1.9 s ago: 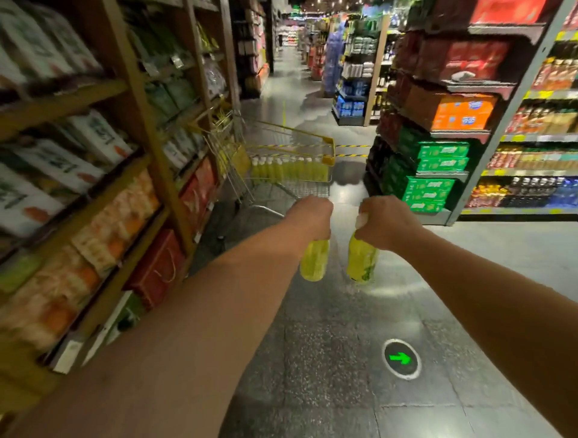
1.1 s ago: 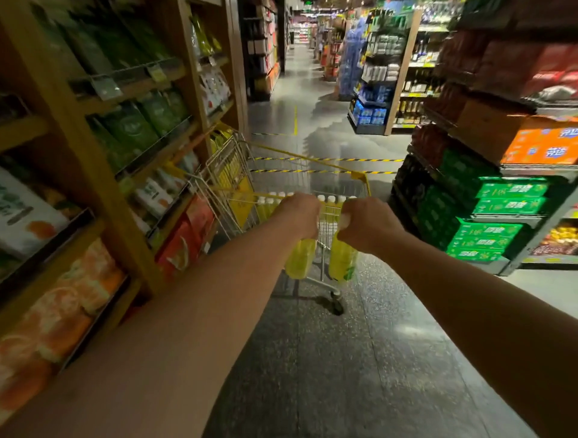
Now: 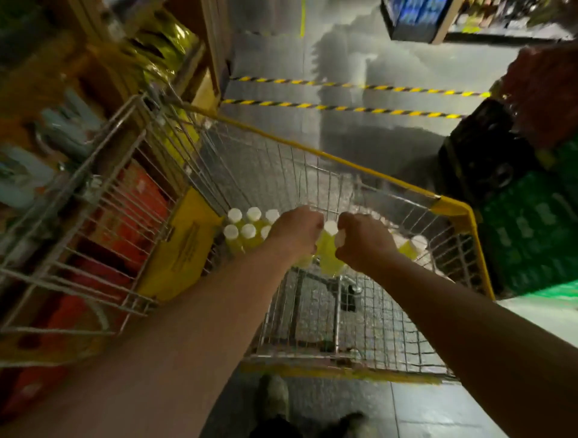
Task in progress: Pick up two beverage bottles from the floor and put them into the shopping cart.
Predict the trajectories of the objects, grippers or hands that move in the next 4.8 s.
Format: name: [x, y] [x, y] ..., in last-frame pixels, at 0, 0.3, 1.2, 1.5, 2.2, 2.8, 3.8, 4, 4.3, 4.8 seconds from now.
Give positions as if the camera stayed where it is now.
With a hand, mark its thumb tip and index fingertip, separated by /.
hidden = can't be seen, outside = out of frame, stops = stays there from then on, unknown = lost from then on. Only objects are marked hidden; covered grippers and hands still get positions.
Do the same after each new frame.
yellow drink bottle with white cap: [305, 256] [301, 255] [307, 250] [307, 252] [332, 246] hidden hidden hidden hidden hidden
yellow drink bottle with white cap: [338, 256] [318, 248] [326, 249] [327, 250] [352, 252] hidden hidden hidden hidden hidden
left hand: [314, 245]/[321, 223] [308, 242]/[308, 232] [314, 246]/[318, 237] [315, 248]/[320, 234] [315, 178]/[311, 157] unknown
right hand: [345, 245]/[341, 229] [327, 248]/[326, 235] [334, 248]/[330, 238] [333, 251]/[329, 234] [340, 170]/[338, 155] unknown

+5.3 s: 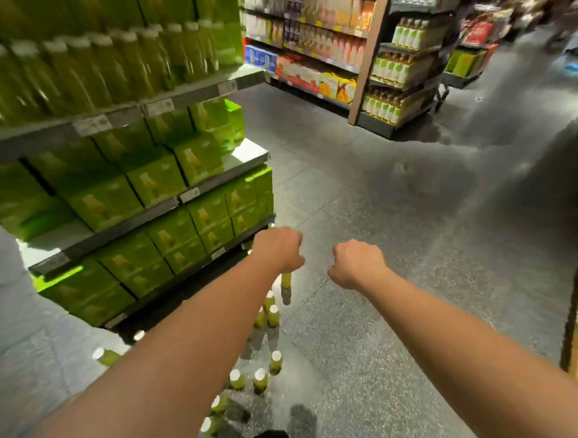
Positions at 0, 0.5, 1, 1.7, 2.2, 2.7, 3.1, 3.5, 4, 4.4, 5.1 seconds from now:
yellow drink bottle with white cap: hidden hidden hidden hidden [269, 247] [246, 204] [235, 242] outside hidden hidden hidden
yellow drink bottle with white cap: hidden [287, 271] [287, 271] [284, 277] [282, 235] [262, 172] [241, 194] outside hidden hidden hidden
left hand: [301, 254]/[298, 243] [287, 202]/[281, 199] [279, 211]/[274, 210] [266, 274]/[266, 271] [271, 240]/[266, 235] [253, 185]/[238, 180] [216, 212]/[194, 215] outside unknown
right hand: [336, 261]/[339, 255] [310, 201]/[312, 199] [295, 208]/[294, 207] [284, 272]/[280, 270] [283, 232]/[278, 229] [252, 165]/[248, 162] [204, 175]/[194, 181] outside unknown

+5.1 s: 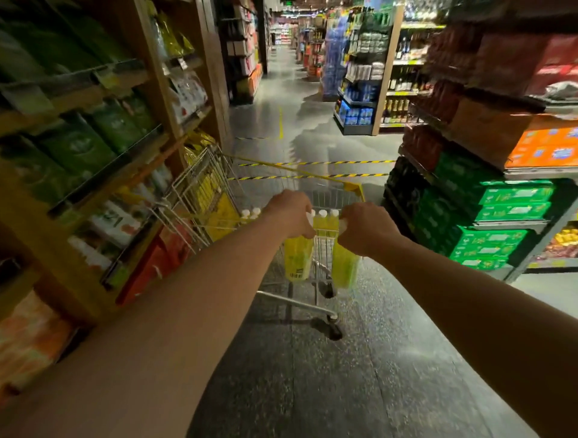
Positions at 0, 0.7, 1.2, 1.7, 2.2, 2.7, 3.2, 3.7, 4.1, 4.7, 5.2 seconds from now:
yellow drink bottle with white cap: [299, 255] [296, 175] [315, 201] [314, 220] [315, 227] [316, 218] [323, 186] hidden hidden hidden hidden
yellow drink bottle with white cap: [345, 262] [318, 181] [327, 204] [323, 226] [325, 230] [326, 223] [331, 187] hidden hidden hidden hidden
left hand: [316, 235]/[312, 212] [305, 170]/[304, 162] [318, 196]/[319, 190] [317, 212]/[318, 208] [317, 217]/[319, 215] [315, 213]/[315, 207] [302, 151]/[297, 151] [220, 156]/[210, 156] [121, 244]/[93, 252] unknown
right hand: [344, 236]/[341, 224] [323, 170]/[322, 165] [329, 193]/[327, 191] [327, 215]/[324, 212] [326, 218]/[323, 214] [325, 213]/[325, 207] [318, 149]/[317, 147] [238, 153]/[235, 150] [129, 217]/[129, 216] unknown

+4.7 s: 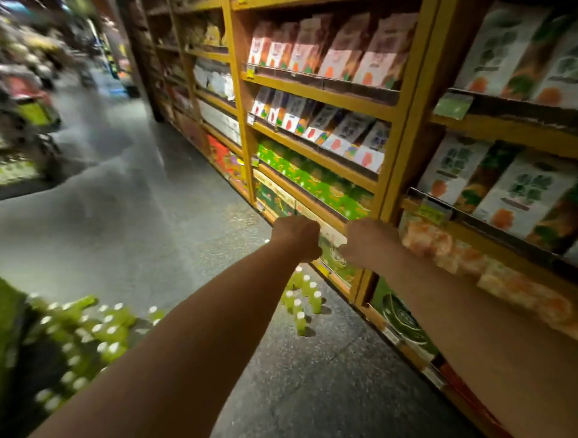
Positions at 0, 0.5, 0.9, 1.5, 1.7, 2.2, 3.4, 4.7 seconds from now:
yellow drink bottle with white cap: hidden hidden hidden hidden hidden hidden [50, 308] [51, 219]
yellow drink bottle with white cap: hidden hidden hidden hidden hidden hidden [43, 299] [30, 219]
left hand: [321, 245]/[315, 232] [216, 211]/[209, 209] [156, 205]/[147, 205] [84, 191]/[76, 193] [63, 188]/[57, 192] [2, 210]/outside [53, 304]/[45, 309] [45, 219]/[38, 224]
right hand: [340, 241]/[348, 233] [231, 204]/[234, 201] [171, 196]/[174, 195] [97, 184]/[99, 183] [74, 182]/[75, 182] [14, 202]/[15, 203] [37, 298]/[29, 305] [20, 216]/[19, 223]

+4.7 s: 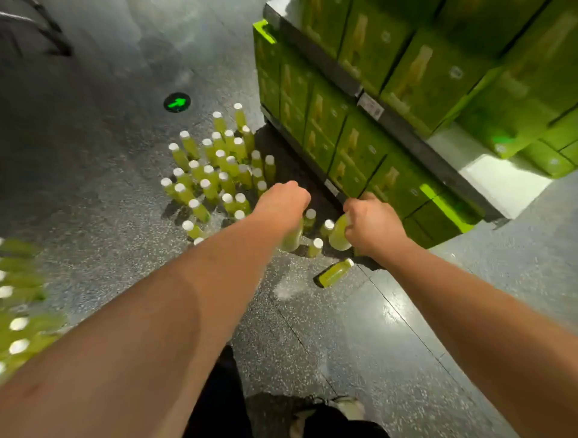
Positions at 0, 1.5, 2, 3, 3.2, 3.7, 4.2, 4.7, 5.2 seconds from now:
yellow drink bottle with white cap: [292, 235] outside outside outside outside outside outside outside outside
yellow drink bottle with white cap: [341, 232] outside outside outside outside outside outside outside outside
left hand: [288, 216]/[299, 209] outside outside outside outside outside outside outside outside
right hand: [355, 221]/[346, 210] outside outside outside outside outside outside outside outside

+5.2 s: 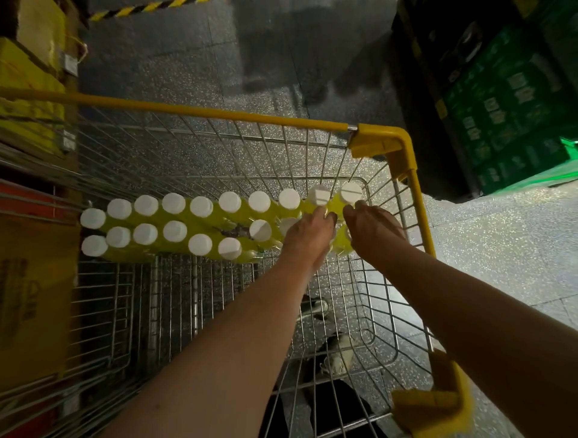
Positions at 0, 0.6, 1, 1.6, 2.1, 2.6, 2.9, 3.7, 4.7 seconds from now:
yellow drink bottle with white cap: [238, 251] [238, 251] [238, 251] [238, 251] [238, 251] [238, 251] [218, 265] [219, 251] [222, 245]
yellow drink bottle with white cap: [265, 236] [265, 236] [265, 236] [265, 236] [265, 236] [265, 236] [260, 237] [249, 241] [250, 243]
yellow drink bottle with white cap: [287, 228] [287, 228] [287, 228] [287, 228] [287, 228] [279, 235] [274, 238] hidden hidden
yellow drink bottle with white cap: [318, 235] [312, 249] [311, 250] [314, 235] [313, 231] stops
left hand: [328, 229]/[326, 220] [303, 248]/[310, 225] [304, 238]/[312, 229] [320, 227]/[326, 216] [319, 226]/[322, 218] [308, 233]/[314, 208] [252, 248]/[253, 221] [231, 253]/[232, 244] [230, 238]/[232, 235]
right hand: [356, 225]/[347, 216] [357, 235]/[349, 224] [356, 238]/[347, 221] [355, 236]/[348, 216] [354, 220]/[346, 211] [346, 222]/[338, 203] [286, 233]/[278, 217] [257, 238]/[251, 221] [258, 238]/[255, 226]

